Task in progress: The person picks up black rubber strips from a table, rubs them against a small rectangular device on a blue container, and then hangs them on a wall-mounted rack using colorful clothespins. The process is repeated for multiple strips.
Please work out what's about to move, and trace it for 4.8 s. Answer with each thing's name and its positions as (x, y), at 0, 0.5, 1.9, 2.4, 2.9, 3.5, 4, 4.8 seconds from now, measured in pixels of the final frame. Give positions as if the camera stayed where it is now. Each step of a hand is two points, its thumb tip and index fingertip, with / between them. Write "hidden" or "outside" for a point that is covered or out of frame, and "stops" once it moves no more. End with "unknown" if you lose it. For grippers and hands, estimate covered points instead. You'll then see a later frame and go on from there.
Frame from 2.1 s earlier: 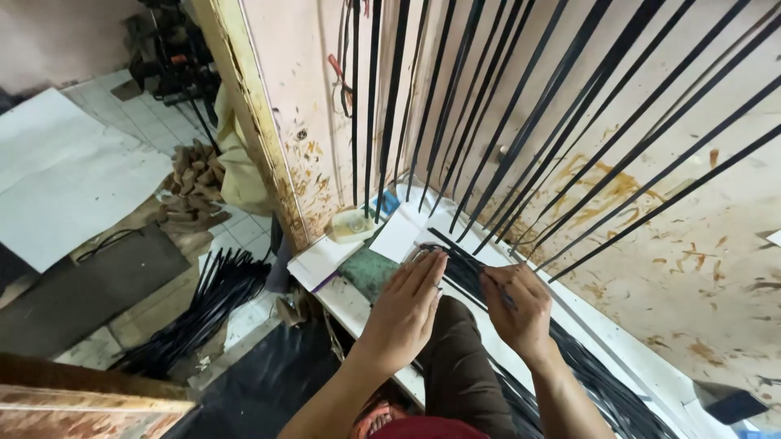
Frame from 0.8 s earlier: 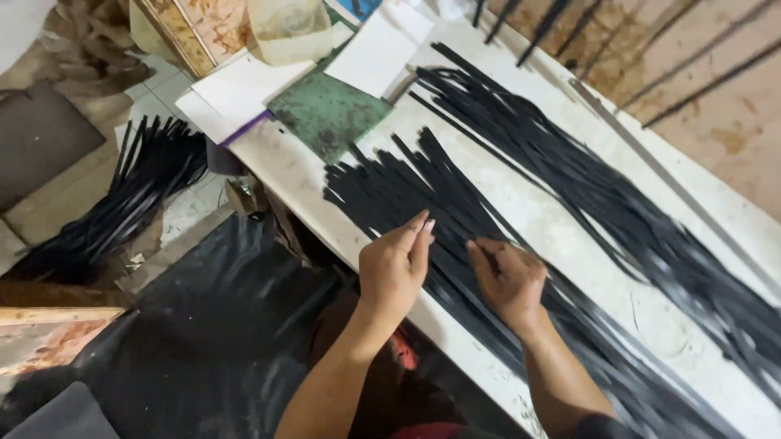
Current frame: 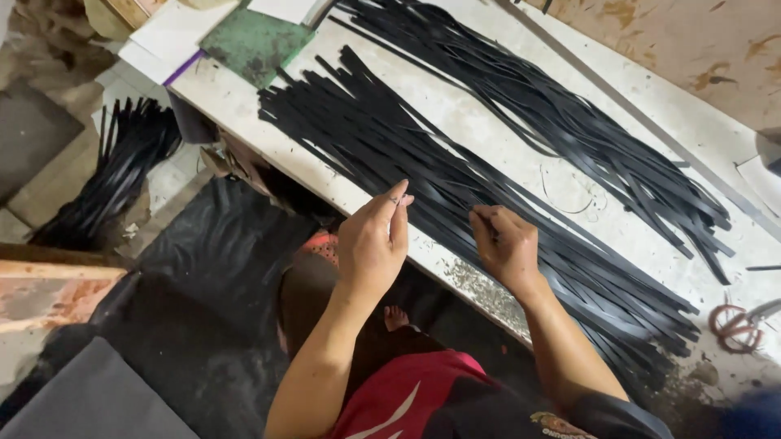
black rubber strip: hidden hidden (578, 241) (697, 261) outside outside outside outside
left hand: (401, 203)/(408, 183) (386, 279)/(405, 251) (695, 269)/(700, 246) (725, 262)/(732, 243) outside outside outside outside
right hand: (471, 211)/(478, 232) (476, 271)/(485, 287) (591, 254)/(594, 244) (672, 271)/(673, 264) outside outside outside outside

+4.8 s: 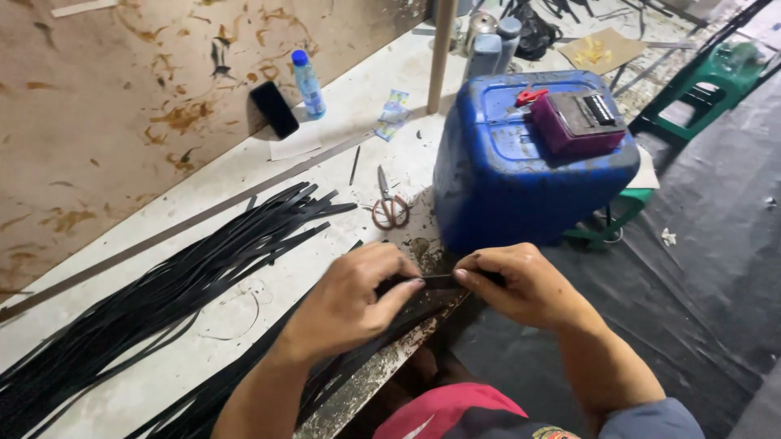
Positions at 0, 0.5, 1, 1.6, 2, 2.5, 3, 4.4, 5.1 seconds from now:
black rubber strip: (438, 282) (509, 223) (590, 150) (602, 106) (588, 102) (581, 108) (585, 111) (611, 108) (613, 105)
left hand: (419, 285)/(421, 279) (491, 227)/(489, 213) (586, 149)/(587, 146) (580, 112)/(582, 103) (579, 109)/(579, 100) (571, 109)/(573, 107) (573, 114)/(574, 114) (586, 114)/(587, 119) (589, 108)/(584, 119)
right hand: (459, 272)/(459, 283) (532, 224)/(529, 224) (599, 154)/(592, 153) (627, 103)/(632, 100) (603, 96)/(603, 96) (593, 106)/(596, 107) (599, 108)/(604, 106) (635, 105)/(636, 107) (643, 99)/(640, 106)

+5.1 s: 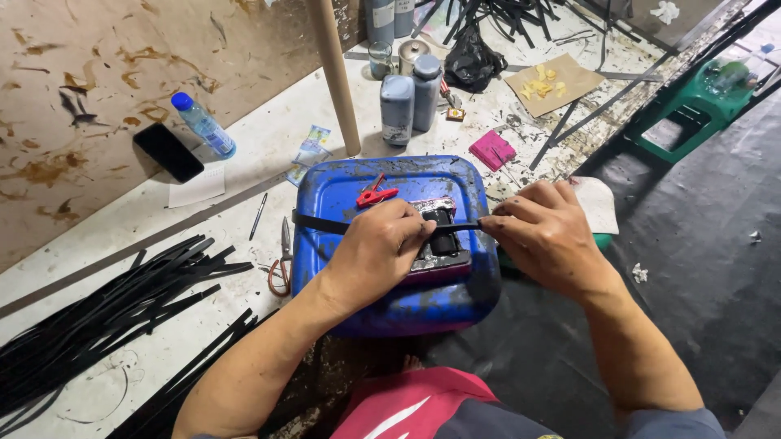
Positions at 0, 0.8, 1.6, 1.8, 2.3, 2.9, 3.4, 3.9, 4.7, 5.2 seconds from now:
left hand: (427, 228)/(422, 239) (425, 230)/(428, 235) (425, 233)/(437, 231) (426, 232)/(434, 231) stops
right hand: (487, 225)/(488, 229) (457, 227)/(461, 231) (462, 228)/(460, 230) (467, 228)/(468, 232) (468, 227)/(472, 231) (487, 230)/(488, 231) (484, 230)/(484, 232) (482, 231)/(485, 233) (471, 232)/(473, 235) (469, 232)/(470, 236)

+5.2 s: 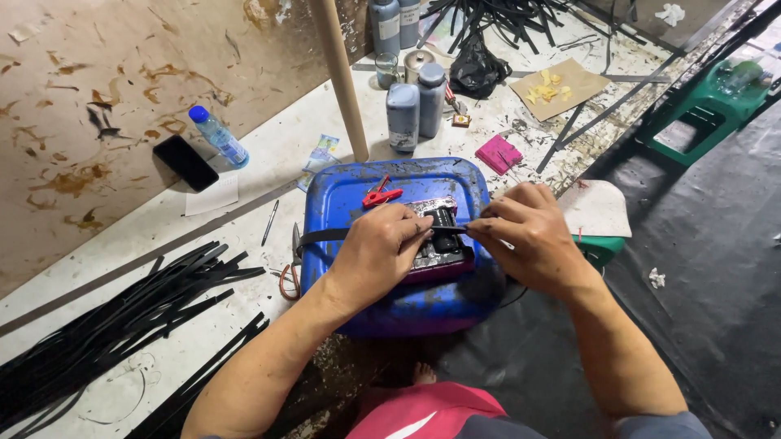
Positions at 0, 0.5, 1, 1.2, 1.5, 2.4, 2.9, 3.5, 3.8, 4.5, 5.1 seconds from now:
right hand: (471, 229)/(473, 233) (475, 226)/(478, 231) (483, 225)/(488, 230) (456, 228)/(457, 230) (487, 227)/(491, 233) (488, 225)/(492, 228) (485, 227)/(488, 229) (455, 231)/(460, 235) (489, 230)/(491, 233) (454, 231)/(457, 232) (476, 228)/(479, 229)

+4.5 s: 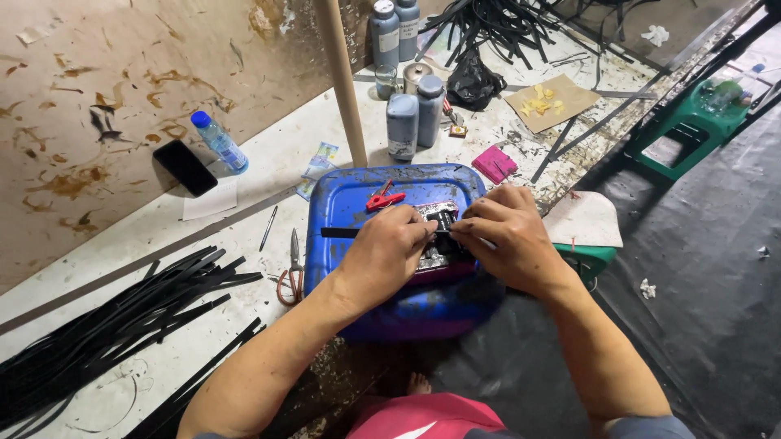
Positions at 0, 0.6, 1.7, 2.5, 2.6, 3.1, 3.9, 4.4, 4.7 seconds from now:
black rubber strip: (444, 233) (453, 231) (494, 228) (531, 227) (529, 232) (488, 327) outside outside outside
left hand: (428, 237)/(435, 238) (426, 235)/(430, 239) (471, 221)/(483, 204) (509, 212)/(526, 190) (505, 208)/(520, 188) (449, 318)/(445, 327) outside outside outside
right hand: (453, 233)/(456, 234) (475, 230)/(478, 231) (520, 226)/(519, 228) (555, 233)/(555, 234) (556, 244)/(560, 241) (521, 350)/(523, 348) outside outside outside

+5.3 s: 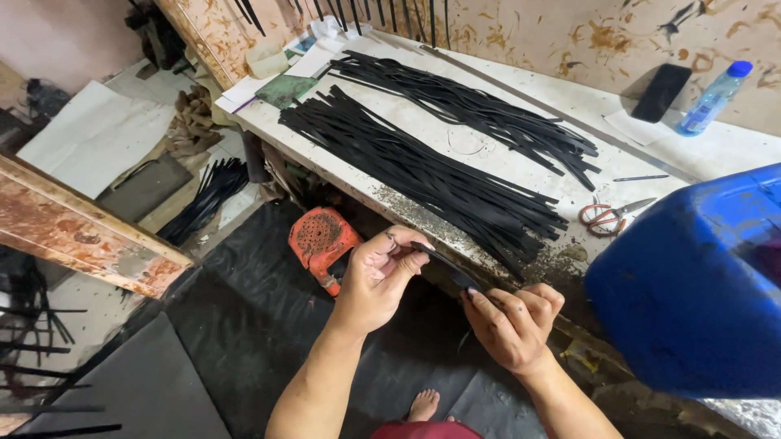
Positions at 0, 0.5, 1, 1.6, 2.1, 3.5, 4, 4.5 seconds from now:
black rubber strip: (459, 273) (438, 287) (408, 287) (351, 289) (279, 275) (144, 52) outside outside
left hand: (426, 255)/(429, 247) (399, 249)/(407, 246) (342, 277)/(334, 272) (261, 309)/(251, 309) (143, 295)/(132, 302) (112, 148)/(105, 152) (97, 110)/(91, 113) (100, 64)/(99, 73)
right hand: (463, 291)/(474, 295) (420, 351)/(422, 344) (435, 306)/(428, 312) (407, 285)/(408, 297) (358, 258)/(365, 273) (137, 37)/(149, 40) outside unknown

